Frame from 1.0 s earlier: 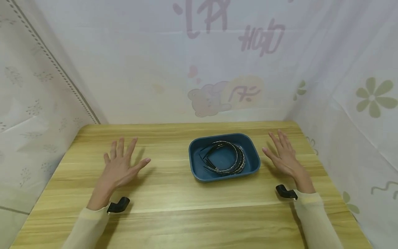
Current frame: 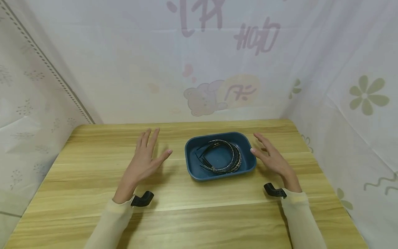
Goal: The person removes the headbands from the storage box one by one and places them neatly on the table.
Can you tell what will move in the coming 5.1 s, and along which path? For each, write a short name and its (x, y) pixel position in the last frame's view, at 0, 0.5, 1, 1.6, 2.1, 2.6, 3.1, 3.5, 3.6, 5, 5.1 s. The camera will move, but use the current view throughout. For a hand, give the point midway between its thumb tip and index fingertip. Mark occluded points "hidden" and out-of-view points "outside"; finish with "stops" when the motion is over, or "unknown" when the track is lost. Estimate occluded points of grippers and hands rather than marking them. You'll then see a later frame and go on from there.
black headband with silver rhinestones: (233, 156) (233, 156) (233, 156) (233, 156) (233, 156) (233, 156) (235, 155) (235, 154) (235, 154) (218, 131) (212, 128)
left hand: (158, 140) (177, 138) (196, 140) (208, 140) (216, 139) (224, 148) (230, 155) (231, 157) (231, 157) (215, 136) (208, 133)
right hand: (249, 142) (242, 148) (238, 153) stops

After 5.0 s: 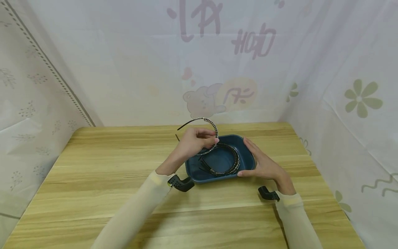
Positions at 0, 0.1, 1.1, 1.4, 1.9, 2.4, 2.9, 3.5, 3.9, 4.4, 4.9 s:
black headband with silver rhinestones: (216, 133) (211, 130) (173, 128) (166, 131) (164, 131) (168, 135) stops
left hand: (213, 138) (207, 135) (169, 129) (162, 133) (159, 133) (159, 133) (158, 130) (160, 126) (168, 126) (182, 128) (196, 132)

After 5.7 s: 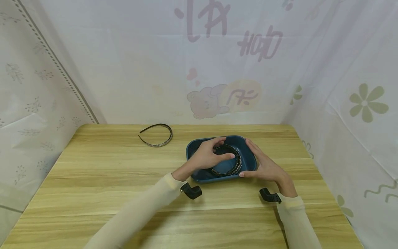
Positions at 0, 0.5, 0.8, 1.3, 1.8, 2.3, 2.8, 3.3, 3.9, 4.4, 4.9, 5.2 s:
black toothed headband: (238, 157) (238, 157) (238, 157) (238, 158) (237, 156) (236, 153) (233, 145) (228, 139) (211, 130) (196, 126) (178, 126) (168, 127)
left hand: (225, 147) (230, 156) (231, 162) (232, 165) (231, 164) (231, 160) (228, 153) (223, 147) (206, 138) (191, 133) (173, 132) (163, 131)

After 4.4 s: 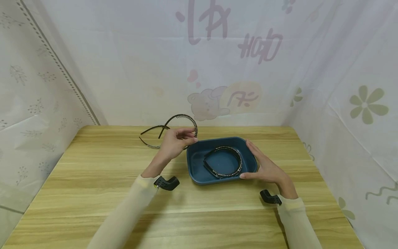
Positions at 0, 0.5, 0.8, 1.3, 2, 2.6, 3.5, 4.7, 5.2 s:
black toothed headband: (197, 127) (178, 127) (168, 128) (150, 129) (132, 129) (132, 131) (133, 132) (134, 134) (130, 135)
left hand: (191, 135) (174, 133) (163, 133) (145, 132) (128, 132) (128, 134) (129, 135) (128, 133) (126, 128)

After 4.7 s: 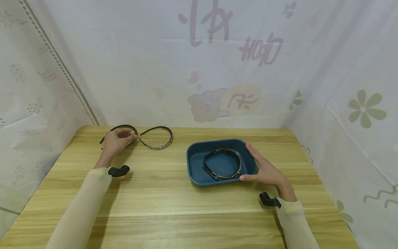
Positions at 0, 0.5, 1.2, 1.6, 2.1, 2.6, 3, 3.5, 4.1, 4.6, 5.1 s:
left hand: (128, 134) (126, 129) (134, 125) (141, 126) (154, 129) (163, 131) (172, 132) (184, 135) (198, 138) (211, 143) (223, 150)

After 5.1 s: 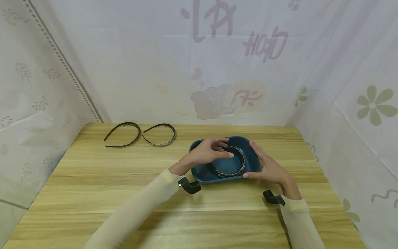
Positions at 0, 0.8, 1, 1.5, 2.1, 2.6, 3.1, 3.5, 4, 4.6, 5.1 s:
thin headband with pale beads: (244, 160) (244, 160) (244, 160) (244, 161) (244, 160) (244, 157) (245, 153) (242, 147) (237, 143) (222, 135) (205, 131)
left hand: (227, 148) (237, 158) (237, 160) (238, 166) (238, 167) (239, 165) (239, 162) (237, 157) (231, 153) (218, 143) (201, 138)

